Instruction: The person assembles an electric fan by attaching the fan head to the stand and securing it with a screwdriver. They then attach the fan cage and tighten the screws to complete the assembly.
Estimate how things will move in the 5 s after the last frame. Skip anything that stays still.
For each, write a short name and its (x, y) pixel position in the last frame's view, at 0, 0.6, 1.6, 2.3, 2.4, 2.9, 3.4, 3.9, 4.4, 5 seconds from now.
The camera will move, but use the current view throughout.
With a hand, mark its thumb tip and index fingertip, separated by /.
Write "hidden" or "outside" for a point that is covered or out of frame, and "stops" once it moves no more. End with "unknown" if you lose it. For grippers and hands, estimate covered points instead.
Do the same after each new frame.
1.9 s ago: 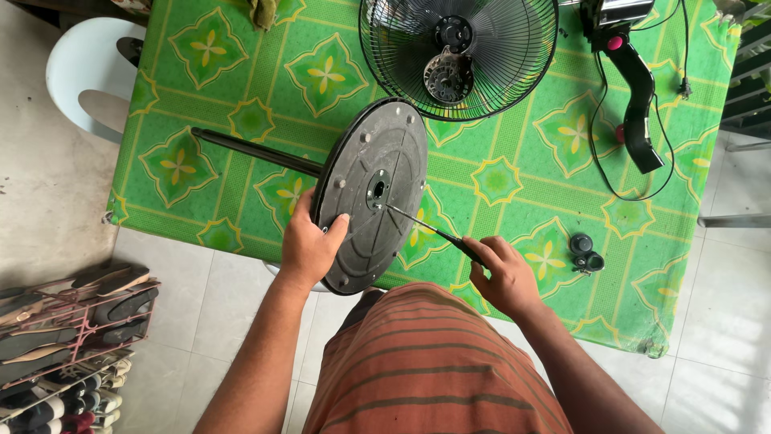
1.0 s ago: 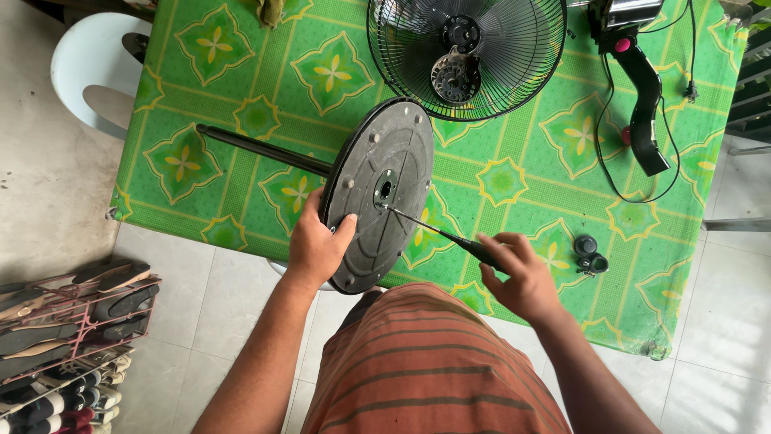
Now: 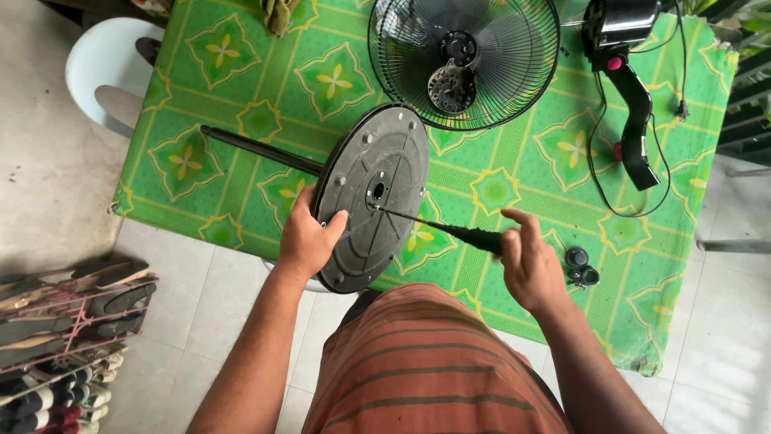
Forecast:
black-handled screwdriver: (458, 231) (457, 236) (464, 250) (463, 245) (465, 246) (461, 248) (463, 243) stops
small metal screw: (377, 207) (381, 207) (387, 213) stops
left hand: (343, 212)/(329, 185) (349, 212)/(334, 185) (360, 229)/(345, 186) stops
right hand: (507, 233)/(508, 212) (506, 245)/(510, 228) (502, 281)/(518, 251) (500, 272)/(524, 241) (504, 270)/(529, 240) (501, 279)/(517, 251) (506, 263)/(534, 232) (517, 259)/(518, 253) (509, 259)/(529, 242) (509, 260)/(524, 244)

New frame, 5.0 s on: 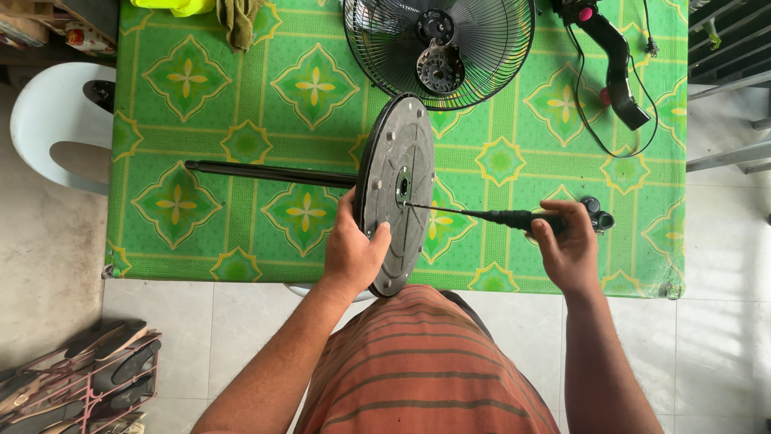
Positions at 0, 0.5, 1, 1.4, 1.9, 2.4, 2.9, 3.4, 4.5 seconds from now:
black fan stand with round base and pole: (390, 189) (391, 189) (391, 189) (391, 192) (391, 192) (388, 190) (387, 191) (376, 191) (348, 198)
black-handled screwdriver: (489, 216) (488, 217) (485, 221) (487, 217) (486, 220) (485, 221) (482, 221) (493, 227) (532, 223)
left hand: (385, 225)/(360, 188) (385, 224)/(360, 186) (386, 225)/(361, 187) (384, 230)/(360, 185) (384, 234)/(359, 189) (381, 231)/(358, 186) (377, 229)/(351, 188) (359, 215)/(331, 194) (318, 216)/(289, 204)
right hand: (536, 222)/(545, 203) (530, 226)/(548, 203) (518, 238)/(522, 214) (525, 222)/(523, 216) (519, 237)/(527, 217) (521, 234)/(525, 221) (512, 232)/(518, 219) (505, 252)/(512, 239) (571, 236)/(581, 231)

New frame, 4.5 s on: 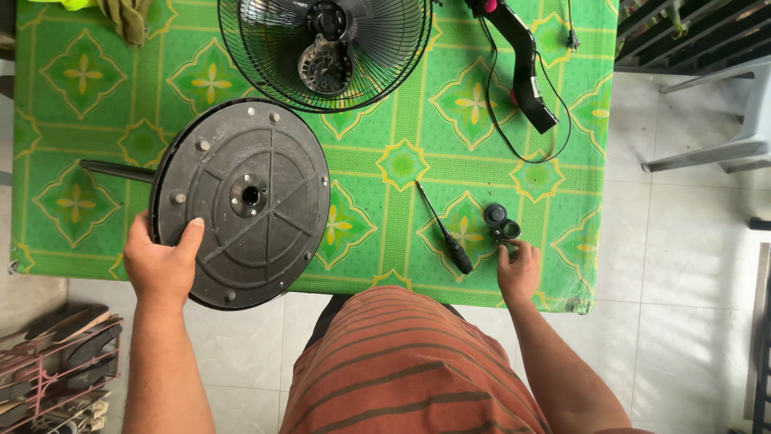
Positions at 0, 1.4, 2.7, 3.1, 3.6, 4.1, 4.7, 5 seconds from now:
black fan stand with round base and pole: (239, 201) (265, 200) stops
black-handled screwdriver: (446, 234) (446, 234) (446, 234) (426, 236) (365, 218) (360, 217) stops
small metal screw: hidden (311, 194) (288, 191) (287, 191) (289, 190) (309, 190) (308, 188) (299, 189)
left hand: (198, 221)/(170, 208) (252, 234)/(228, 203) (252, 232)/(227, 203) (244, 227)/(223, 203) (244, 225)/(222, 203) unknown
right hand: (499, 241)/(510, 236) (314, 198)/(317, 192) (437, 243)/(456, 223) (435, 250)/(438, 228) (398, 240)/(392, 216) (398, 240)/(391, 215) (397, 239)/(390, 214) (402, 230)/(394, 204)

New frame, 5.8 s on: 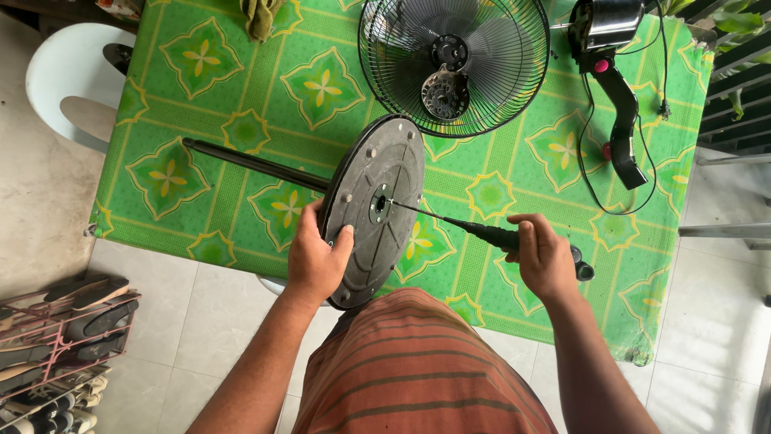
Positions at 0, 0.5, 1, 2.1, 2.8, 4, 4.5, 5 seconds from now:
right hand: (521, 225)/(513, 220) (512, 238)/(519, 209) (510, 241)/(521, 202) (503, 236)/(513, 202) (502, 240)/(510, 219) (501, 255)/(515, 236) (500, 254)/(520, 221) (502, 237)/(510, 225)

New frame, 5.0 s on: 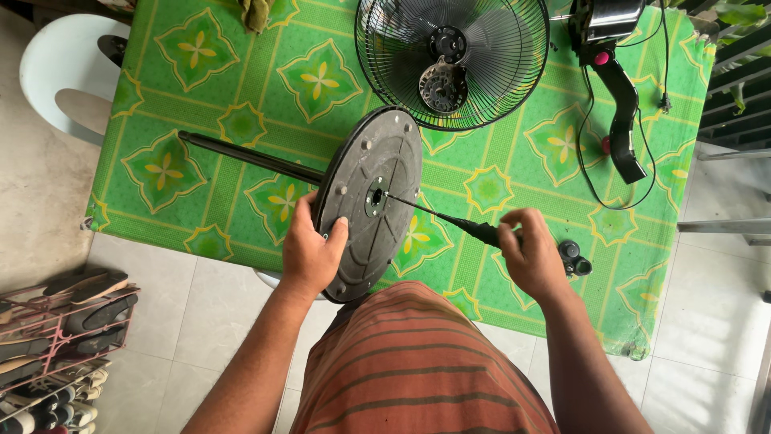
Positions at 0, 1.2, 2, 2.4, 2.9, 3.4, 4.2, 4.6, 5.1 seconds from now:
left hand: (344, 221)/(323, 195) (342, 216)/(321, 190) (360, 228)/(339, 191) stops
right hand: (499, 231)/(507, 219) (491, 249)/(506, 230) (501, 255)/(522, 229) (520, 225)/(519, 231) (512, 245)/(523, 224) (511, 246)/(529, 210) (509, 254)/(538, 205) (521, 234)/(526, 223) (504, 243)/(525, 208)

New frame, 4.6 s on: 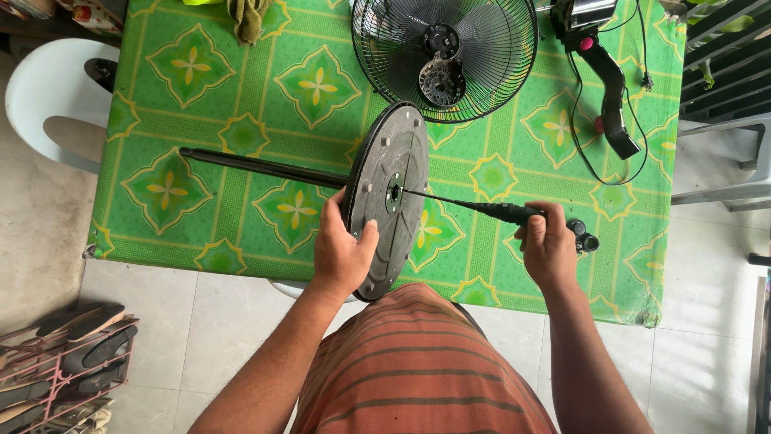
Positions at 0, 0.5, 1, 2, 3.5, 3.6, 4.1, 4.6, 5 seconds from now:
black fan stand with round base and pole: (382, 195) (382, 195) (382, 196) (379, 197) (374, 205) (373, 205) (402, 202) (473, 214) (461, 213)
black-handled screwdriver: (479, 207) (479, 207) (478, 211) (475, 207) (534, 247) (535, 249) (537, 248) (529, 252) (520, 243)
left hand: (372, 223)/(349, 190) (373, 222)/(350, 190) (372, 224)/(350, 191) (368, 228)/(345, 195) (296, 152)/(321, 156) (292, 156)/(318, 155) (314, 150)/(329, 168) (432, 167)/(433, 189) (455, 180)/(453, 196)
right hand: (530, 216)/(533, 206) (517, 226)/(535, 189) (512, 228)/(520, 207) (513, 212)/(508, 203) (525, 266)/(548, 257) (522, 271)/(549, 261) (532, 278)/(550, 264) (523, 275)/(539, 257) (517, 277)/(533, 257)

